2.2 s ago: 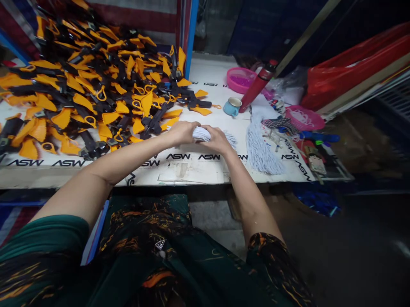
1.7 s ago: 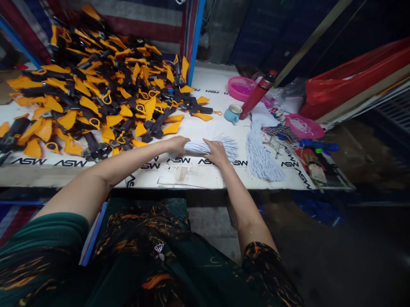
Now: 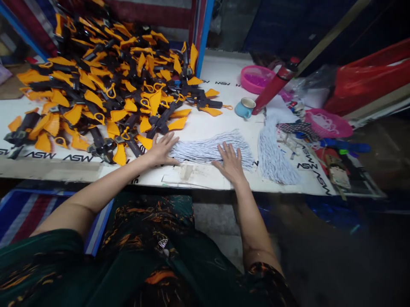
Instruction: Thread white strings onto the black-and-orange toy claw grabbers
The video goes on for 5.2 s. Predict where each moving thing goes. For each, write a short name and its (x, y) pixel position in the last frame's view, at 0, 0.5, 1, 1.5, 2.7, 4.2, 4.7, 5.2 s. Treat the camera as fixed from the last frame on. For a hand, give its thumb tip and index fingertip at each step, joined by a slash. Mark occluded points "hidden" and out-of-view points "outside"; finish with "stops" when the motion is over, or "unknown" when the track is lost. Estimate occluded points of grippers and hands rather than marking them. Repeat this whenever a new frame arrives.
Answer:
black-and-orange toy claw grabber: (133, 146) (133, 146) (133, 146) (133, 146) (131, 144) (135, 162) stops
single white string: hidden hidden hidden hidden (189, 167) (160, 187) stops
left hand: (178, 163)/(179, 139) (184, 171)/(187, 159) (149, 180)/(153, 179) (115, 179)/(119, 179) (143, 155)/(152, 153) (136, 191)/(137, 189) stops
right hand: (213, 161)/(217, 145) (193, 169)/(190, 162) (186, 173)/(183, 168) (183, 166)/(182, 165) (190, 167)/(192, 166) (143, 190)/(140, 189) (140, 191)/(139, 190) (141, 189)/(138, 186)

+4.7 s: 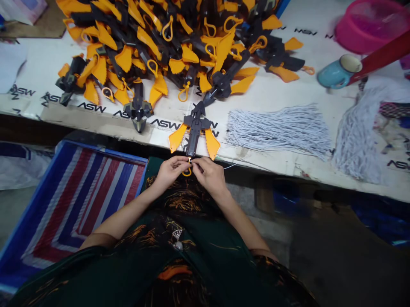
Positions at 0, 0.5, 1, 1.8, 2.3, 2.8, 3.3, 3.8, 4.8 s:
single white string: (218, 161) (218, 164) (177, 157) (184, 159) (182, 158) (164, 153) (187, 159) (176, 160) (177, 159)
left hand: (191, 164)/(188, 160) (192, 163)/(189, 160) (161, 153)/(163, 157) (174, 151)/(175, 152) (179, 151)/(179, 154) (144, 153)/(145, 159) (167, 156)/(168, 156) (174, 163)/(171, 162) (175, 158)/(176, 159)
right hand: (193, 163)/(190, 162) (194, 161)/(189, 158) (190, 161)/(186, 154) (185, 150)/(183, 151) (180, 152)/(180, 153) (180, 155)/(176, 146) (169, 158)/(168, 157) (172, 160)/(174, 161) (178, 160)/(179, 163)

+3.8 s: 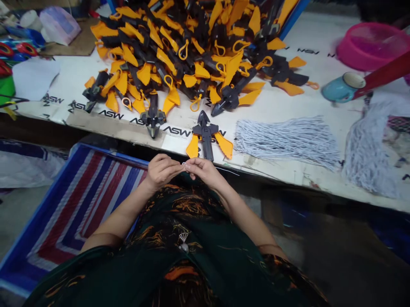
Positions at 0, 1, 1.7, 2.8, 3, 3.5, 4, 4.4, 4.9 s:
single white string: (186, 165) (187, 164) (187, 166) (186, 163) (187, 163) (189, 169) (207, 169) (214, 172) (203, 174)
left hand: (184, 168)/(181, 167) (185, 163)/(186, 165) (185, 164)/(184, 166) (184, 162)/(182, 164) (184, 162)/(183, 162) (184, 168)/(181, 172) (214, 175)/(215, 162) (206, 163)/(210, 159) (209, 155)/(210, 154)
right hand: (183, 165)/(184, 167) (188, 165)/(188, 168) (188, 166)/(188, 167) (188, 162)/(189, 165) (189, 161)/(191, 165) (196, 166)/(195, 170) (213, 170)/(209, 172) (225, 177)/(219, 174) (207, 181)/(202, 176)

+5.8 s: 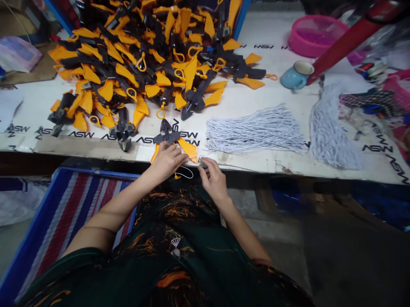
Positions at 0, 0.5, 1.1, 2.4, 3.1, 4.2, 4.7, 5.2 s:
single white string: (187, 171) (191, 171) (191, 170) (197, 165) (188, 168) (182, 172) (181, 170) (177, 172)
left hand: (187, 158)/(187, 157) (191, 156)/(191, 157) (182, 157)/(182, 160) (194, 151)/(198, 142) (187, 166)/(187, 172) (182, 169)/(180, 175) (179, 171)/(179, 173) (174, 176)/(175, 179)
right hand: (200, 168)/(196, 160) (197, 163)/(194, 156) (198, 163)/(195, 157) (222, 154)/(220, 157) (189, 170)/(191, 169) (183, 172)/(182, 175) (180, 171)/(182, 174) (175, 178)/(179, 181)

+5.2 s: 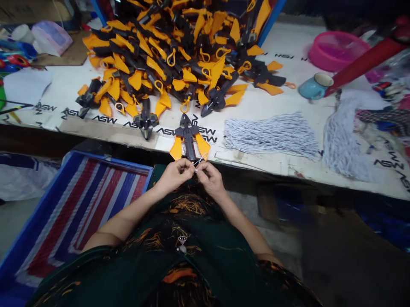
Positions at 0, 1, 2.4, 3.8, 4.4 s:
black-and-orange toy claw grabber: (188, 136) (188, 136) (126, 191) hidden hidden
black-and-orange toy claw grabber: (145, 118) (145, 118) (145, 118) (192, 138) (191, 138)
left hand: (194, 168)/(193, 171) (188, 170)/(190, 170) (130, 177)/(125, 177) (196, 119)/(194, 112) (188, 168)/(186, 167)
right hand: (196, 169)/(198, 173) (193, 168)/(195, 174) (236, 144)/(235, 145) (211, 165)/(206, 164) (192, 169)/(188, 168)

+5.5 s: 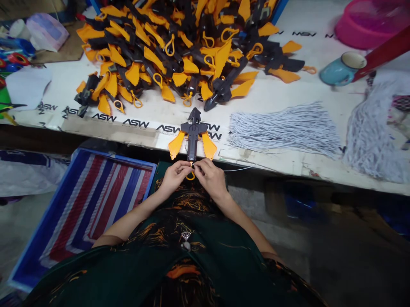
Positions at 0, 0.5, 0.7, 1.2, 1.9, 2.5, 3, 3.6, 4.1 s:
single white string: (225, 170) (223, 168) (222, 168) (223, 170) (223, 169) (203, 165) (202, 167) (202, 166) (215, 167)

